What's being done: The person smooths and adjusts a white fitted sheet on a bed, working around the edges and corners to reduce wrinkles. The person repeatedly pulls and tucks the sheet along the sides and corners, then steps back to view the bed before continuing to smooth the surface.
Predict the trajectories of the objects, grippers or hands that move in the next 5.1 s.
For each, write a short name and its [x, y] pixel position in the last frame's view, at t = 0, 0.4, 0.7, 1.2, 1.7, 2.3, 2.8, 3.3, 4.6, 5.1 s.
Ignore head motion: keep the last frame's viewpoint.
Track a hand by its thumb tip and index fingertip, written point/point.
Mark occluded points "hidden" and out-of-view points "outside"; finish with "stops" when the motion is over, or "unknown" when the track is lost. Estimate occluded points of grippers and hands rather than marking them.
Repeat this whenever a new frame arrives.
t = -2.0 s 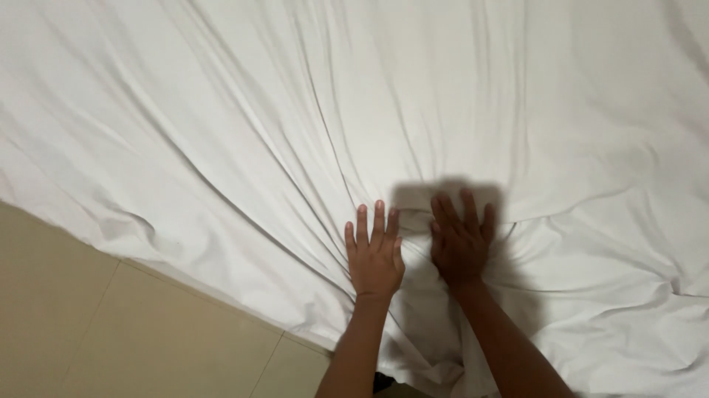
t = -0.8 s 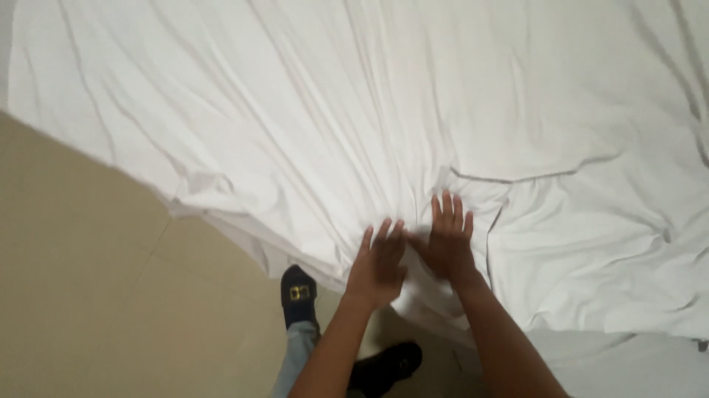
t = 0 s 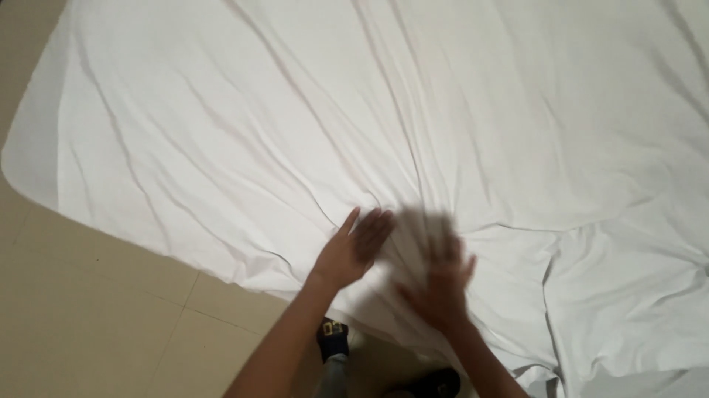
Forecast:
white bed sheet: [410, 138] [382, 142] [371, 136] [392, 142] [362, 157] [348, 151] [382, 134] [383, 122] [394, 197] [398, 193]
left hand: [376, 251]/[391, 220] [364, 208]/[382, 186] [356, 228]/[369, 215] [289, 222]/[261, 187] [273, 233]/[252, 193] [273, 245]/[267, 206] [288, 258]/[285, 219] [284, 249]/[284, 211] [294, 224]/[299, 219] [286, 228]/[291, 220]
right hand: [401, 278]/[435, 230] [391, 236]/[393, 209] [385, 258]/[380, 230] [338, 229]/[336, 195] [338, 230]/[336, 202] [356, 244]/[356, 209] [371, 260]/[373, 223] [363, 253]/[369, 222] [371, 249]/[370, 244] [376, 248]/[378, 249]

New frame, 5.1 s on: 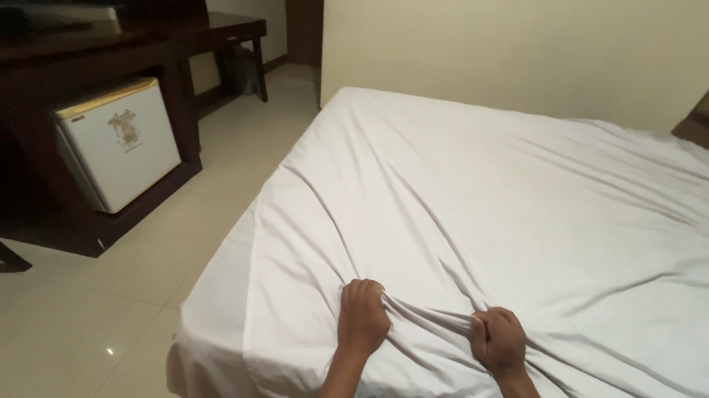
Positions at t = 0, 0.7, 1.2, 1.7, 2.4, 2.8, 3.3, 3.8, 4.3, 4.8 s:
white bed sheet: [482, 238] [460, 234] [419, 228] [397, 228] [383, 231] [408, 235] [425, 236] [417, 235] [412, 237] [406, 235]
left hand: [377, 301]/[382, 292] [375, 310]/[374, 294] [280, 303]/[243, 284] [262, 281]/[260, 281] [170, 324]/[163, 328] [311, 341]/[307, 305] [337, 340]/[343, 331] [343, 342]/[340, 337] [346, 326]/[343, 324] [348, 333]/[340, 331]
right hand: [474, 317]/[475, 320] [474, 309]/[474, 307] [359, 329]/[374, 297] [332, 302]/[333, 296] [233, 350]/[235, 343] [340, 350]/[340, 319] [384, 342]/[385, 336] [385, 339]/[388, 337] [386, 339]/[388, 327] [393, 347]/[389, 340]

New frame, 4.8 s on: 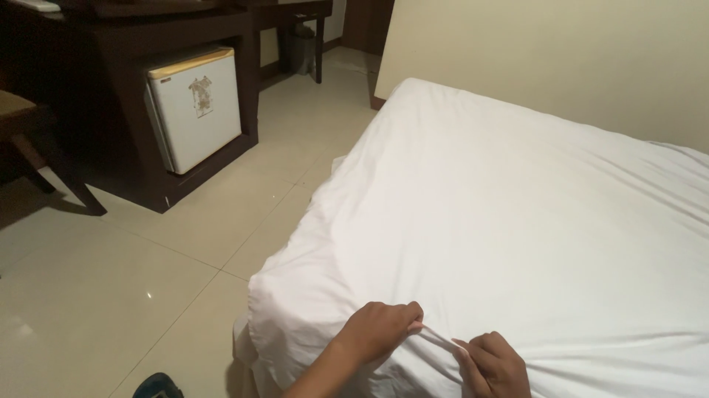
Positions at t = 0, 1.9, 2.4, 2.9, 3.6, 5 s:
white bed sheet: [493, 238] [488, 240] [499, 238] [496, 241] [487, 223] [413, 213]
left hand: [421, 325]/[411, 321] outside/[475, 373] outside [433, 373]/[445, 364] [369, 279]/[356, 249] [253, 251]/[237, 236]
right hand: [460, 349]/[454, 340] outside/[515, 395] unknown

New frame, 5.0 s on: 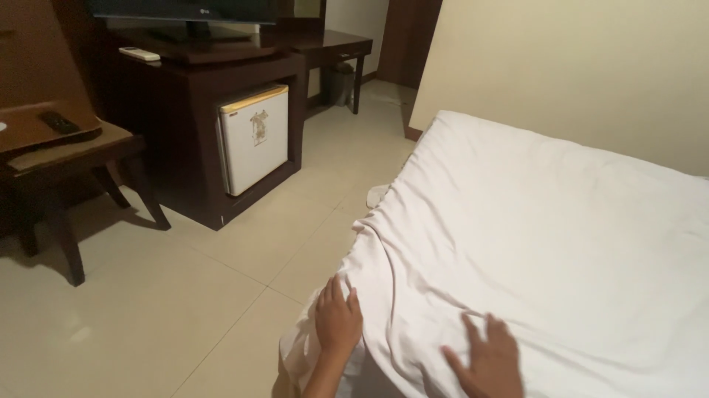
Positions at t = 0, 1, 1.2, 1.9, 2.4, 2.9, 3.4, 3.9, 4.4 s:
white bed sheet: [526, 260] [510, 270] [512, 269] [655, 320] [660, 319] [642, 309] [664, 318] [633, 308] [571, 279]
left hand: [354, 291]/[335, 275] [295, 323]/[297, 311] [285, 338]/[289, 328] [487, 388]/[483, 348] outside outside outside outside [367, 351]/[352, 327]
right hand: [445, 348]/[465, 311] [347, 337]/[339, 318] [338, 353]/[330, 334] outside/[556, 382] outside outside outside outside outside/[456, 374]

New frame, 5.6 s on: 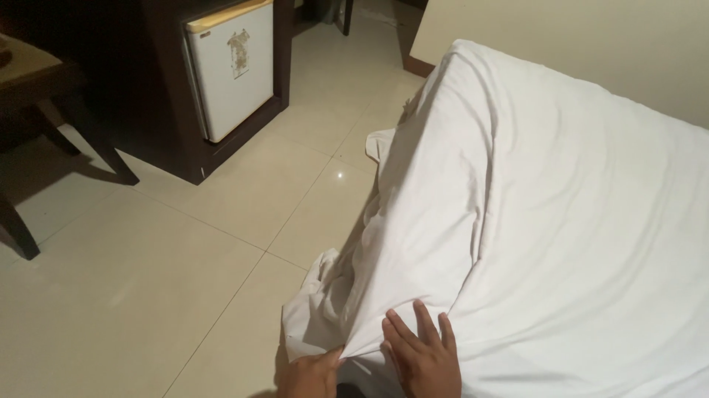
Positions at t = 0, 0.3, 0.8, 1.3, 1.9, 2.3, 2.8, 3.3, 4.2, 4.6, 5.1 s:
white bed sheet: [532, 221] [523, 221] [516, 221] [557, 222] [583, 236] [569, 238] [559, 230] [476, 190] [434, 189] [439, 188] [499, 197]
left hand: [331, 366]/[341, 346] [315, 366]/[323, 344] [266, 367]/[271, 341] [428, 357]/[431, 312] [409, 347]/[418, 313] [396, 330]/[401, 310] [363, 324]/[370, 309] [324, 320]/[324, 319] [335, 329]/[331, 322] [333, 325]/[333, 315] [426, 329]/[430, 311]
right hand: [386, 346]/[388, 321] [374, 350]/[364, 329] [312, 360]/[305, 343] [433, 354]/[449, 309] [423, 363]/[438, 319] [397, 345]/[405, 314] [381, 331]/[379, 310] [345, 323]/[343, 302] [343, 320]/[347, 306] [352, 313]/[355, 300] unknown

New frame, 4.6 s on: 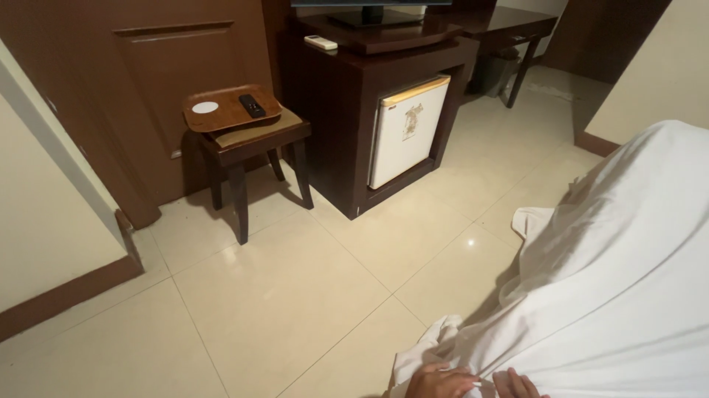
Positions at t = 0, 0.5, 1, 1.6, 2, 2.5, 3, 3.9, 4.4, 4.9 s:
white bed sheet: [620, 282] outside outside outside outside outside outside outside outside outside
left hand: [468, 389]/[470, 379] outside outside outside outside outside/[605, 395] outside outside outside outside

